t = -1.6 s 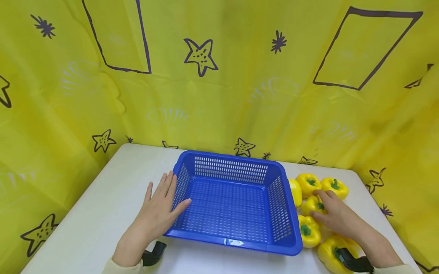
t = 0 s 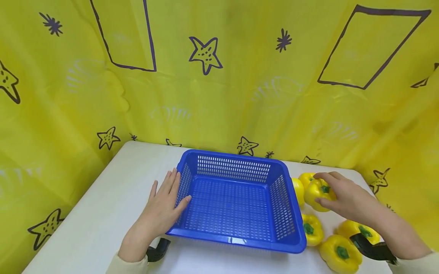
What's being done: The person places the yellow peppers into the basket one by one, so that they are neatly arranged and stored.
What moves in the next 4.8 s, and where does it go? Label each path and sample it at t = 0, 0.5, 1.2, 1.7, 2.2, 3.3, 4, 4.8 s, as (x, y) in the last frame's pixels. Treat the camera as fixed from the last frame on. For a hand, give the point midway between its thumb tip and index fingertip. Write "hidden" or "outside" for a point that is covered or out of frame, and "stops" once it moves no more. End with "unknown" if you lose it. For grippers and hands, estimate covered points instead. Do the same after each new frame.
yellow bell pepper: (320, 195) (314, 182) (280, 174) (262, 177) (243, 179) (216, 180) (200, 182) (196, 182)
right hand: (317, 191) (310, 178) (276, 172) (261, 175) (241, 176) (213, 177) (199, 180) (196, 180)

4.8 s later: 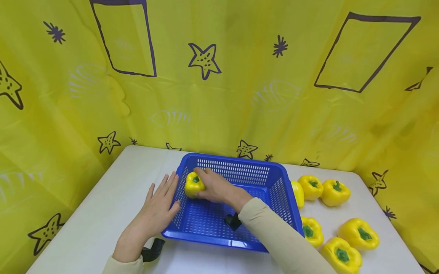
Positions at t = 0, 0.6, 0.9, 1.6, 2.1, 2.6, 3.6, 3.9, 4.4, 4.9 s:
right hand: (196, 183) (205, 179) (213, 175) (246, 169) (271, 172) (291, 176) (294, 190) (294, 193) (300, 197) (302, 199)

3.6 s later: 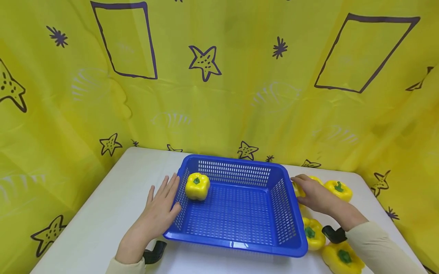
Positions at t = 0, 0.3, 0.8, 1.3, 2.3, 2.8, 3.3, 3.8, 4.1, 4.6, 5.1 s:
yellow bell pepper: (298, 191) (299, 192) (302, 194) (303, 195) (305, 197) (307, 197) (311, 192) (309, 185) (304, 184) (289, 184) (266, 186)
right hand: (295, 191) (295, 194) (301, 198) (303, 200) (301, 200) (306, 196) (312, 189) (309, 183) (305, 181) (288, 182) (267, 184)

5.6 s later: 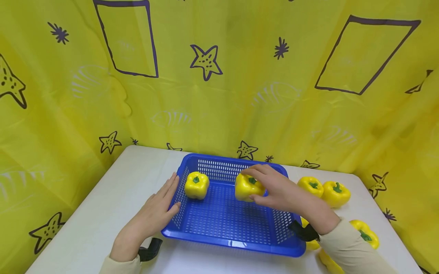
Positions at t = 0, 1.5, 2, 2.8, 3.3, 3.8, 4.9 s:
yellow bell pepper: (250, 187) (206, 200) (198, 206) (193, 210) stops
right hand: (249, 186) (203, 203) (197, 206) (190, 210) (193, 211) (191, 211) (217, 200)

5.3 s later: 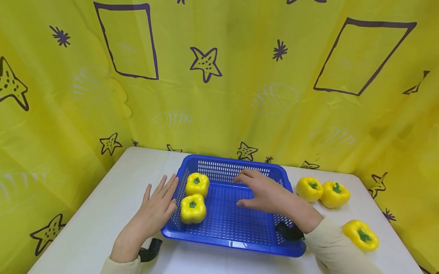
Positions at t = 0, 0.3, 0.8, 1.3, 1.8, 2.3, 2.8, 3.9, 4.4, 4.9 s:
yellow bell pepper: (309, 190) (309, 190) (309, 190) (309, 190) (309, 190) (306, 189) (305, 190) (302, 194) (301, 191) (301, 184)
right hand: (238, 194) (251, 193) (274, 187) (292, 180) (301, 180) (301, 183) (307, 187) (303, 190) (304, 188) (304, 181)

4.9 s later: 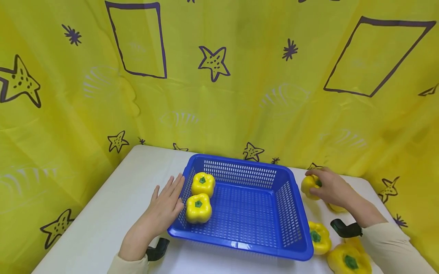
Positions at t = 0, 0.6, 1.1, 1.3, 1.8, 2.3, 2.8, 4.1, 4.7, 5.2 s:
yellow bell pepper: (312, 187) (311, 178) (298, 174) (291, 173) (272, 178) (257, 181) (244, 186) (227, 191) stops
right hand: (312, 184) (308, 176) (295, 173) (288, 173) (270, 178) (255, 182) (242, 187) (225, 189) (223, 189) (235, 185)

